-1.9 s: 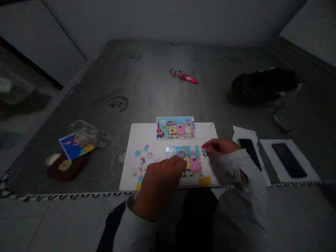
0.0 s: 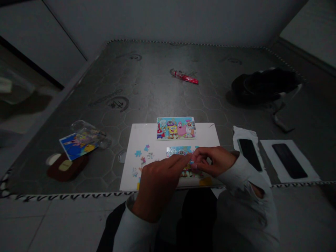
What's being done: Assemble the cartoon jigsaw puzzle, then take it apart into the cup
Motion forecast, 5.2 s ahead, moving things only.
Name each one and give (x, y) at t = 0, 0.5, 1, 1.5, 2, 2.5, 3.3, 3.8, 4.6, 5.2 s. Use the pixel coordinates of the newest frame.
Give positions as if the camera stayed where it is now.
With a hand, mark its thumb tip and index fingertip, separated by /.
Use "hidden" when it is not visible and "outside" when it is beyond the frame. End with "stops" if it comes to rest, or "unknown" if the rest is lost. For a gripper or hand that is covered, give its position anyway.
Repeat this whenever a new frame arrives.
blue and pink patterned puzzle piece: (192, 162) (191, 158) (203, 155) (203, 155) (202, 153) (202, 153) (202, 153) (203, 153) hidden hidden
left hand: (179, 165)/(189, 155) (193, 164)/(184, 161) (196, 170)/(197, 163) (195, 171)/(197, 166) (195, 171)/(196, 166) (196, 171)/(197, 166) (196, 171)/(196, 165) (195, 171)/(197, 165) (192, 172)/(196, 166) (146, 149)/(145, 149)
right hand: (192, 166)/(193, 164) (193, 154)/(192, 154) (204, 151)/(202, 150) (204, 150)/(202, 149) (203, 150)/(203, 149) (204, 150)/(204, 149) (202, 151)/(203, 150) (205, 146)/(203, 146) (203, 144)/(200, 144) (203, 144)/(199, 144)

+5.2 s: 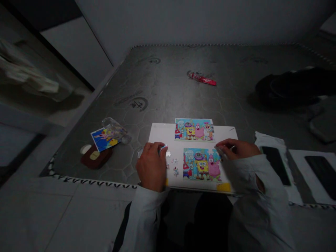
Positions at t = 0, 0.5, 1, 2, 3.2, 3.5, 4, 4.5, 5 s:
light blue puzzle piece: (163, 147) (193, 151) (203, 152) (221, 148) (208, 152) (203, 155) (206, 154) (211, 154) (201, 156)
light blue puzzle piece with pink marks: (160, 176) (160, 176) (160, 176) (160, 176) (160, 176) (160, 176) (161, 176) (162, 176) (186, 164)
left hand: (165, 148)/(163, 147) (190, 152)/(190, 151) (200, 156)/(200, 150) (210, 171)/(215, 161) (210, 162)/(207, 152) (195, 158)/(190, 150) (170, 161)/(166, 154) (161, 176)/(158, 175) (186, 165)/(186, 166)
right hand: (222, 147)/(218, 148) (213, 147)/(209, 146) (208, 154)/(204, 152) (223, 150)/(220, 146) (206, 154)/(210, 151) (205, 152)/(207, 151) (207, 150)/(208, 151) (212, 149)/(213, 150) (204, 155)/(205, 155)

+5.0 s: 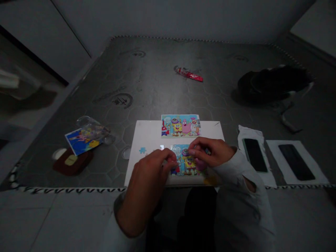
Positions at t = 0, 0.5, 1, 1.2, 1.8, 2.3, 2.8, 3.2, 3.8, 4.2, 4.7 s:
light blue puzzle piece: (188, 152) (197, 149) hidden hidden hidden hidden hidden hidden hidden hidden (202, 143)
light blue puzzle piece with pink marks: (172, 162) (195, 153) (193, 158) (194, 158) (206, 147) (207, 149) (207, 149) (207, 148) (206, 149) hidden hidden
left hand: (172, 162)/(172, 163) (186, 154)/(192, 151) (191, 154)/(187, 147) (192, 155)/(187, 149) (201, 167)/(206, 159) (201, 169)/(206, 159) (201, 169)/(206, 159) (202, 168)/(207, 158) (149, 149)/(149, 144) (143, 157)/(142, 151) (148, 161)/(149, 156)
right hand: (191, 150)/(192, 151) (197, 147)/(197, 146) (196, 155)/(192, 154) (197, 158)/(193, 156) (208, 146)/(207, 145) (207, 145)/(207, 145) (210, 144)/(209, 144) (208, 143)/(207, 143) (207, 140)/(207, 141) stops

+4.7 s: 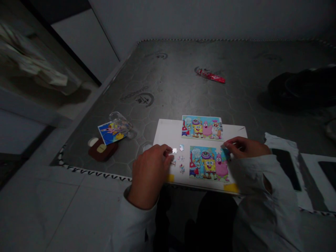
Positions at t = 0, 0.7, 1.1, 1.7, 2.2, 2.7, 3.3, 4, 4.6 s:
light blue puzzle piece: (224, 147) (224, 148) (224, 147) (203, 149) (205, 151) (206, 150) (221, 152) (221, 149) (225, 150)
turquoise puzzle piece: hidden (162, 147) (166, 143) (200, 150) (202, 150) (203, 149) (218, 150) (218, 150) (221, 150)
left hand: (169, 157)/(170, 153) (164, 149)/(162, 146) (167, 145)/(163, 145) (196, 154)/(199, 154) (201, 152)/(203, 145) (204, 155)/(201, 155) (218, 168)/(219, 159) (218, 167)/(218, 155) (217, 166)/(217, 154)
right hand: (227, 144)/(226, 146) (227, 144)/(227, 146) (226, 143)/(227, 146) (204, 152)/(204, 148) (209, 152)/(205, 148) (208, 152)/(207, 147) (221, 148)/(219, 148) (219, 148)/(219, 146) (229, 142)/(231, 143)

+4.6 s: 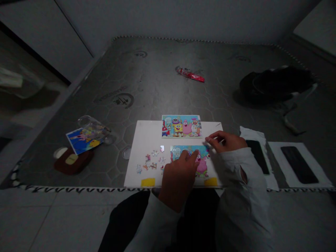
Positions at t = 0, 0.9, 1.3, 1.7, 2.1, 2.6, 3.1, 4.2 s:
left hand: (197, 164)/(197, 152) (160, 156)/(159, 155) (160, 170)/(159, 160) (161, 171)/(161, 159) (159, 167)/(158, 158) (141, 172)/(144, 165) (135, 175)/(137, 166) (138, 177)/(141, 169)

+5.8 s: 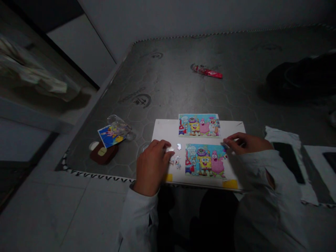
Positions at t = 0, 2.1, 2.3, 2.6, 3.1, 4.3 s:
white and brown patterned puzzle piece: (171, 162) (171, 162) (171, 162) (171, 162) (169, 163) (229, 155)
left hand: (171, 153)/(171, 148) (170, 151)/(166, 148) (168, 151)/(165, 149) (169, 162)/(168, 157) (170, 164)/(170, 162) (222, 164)/(223, 159)

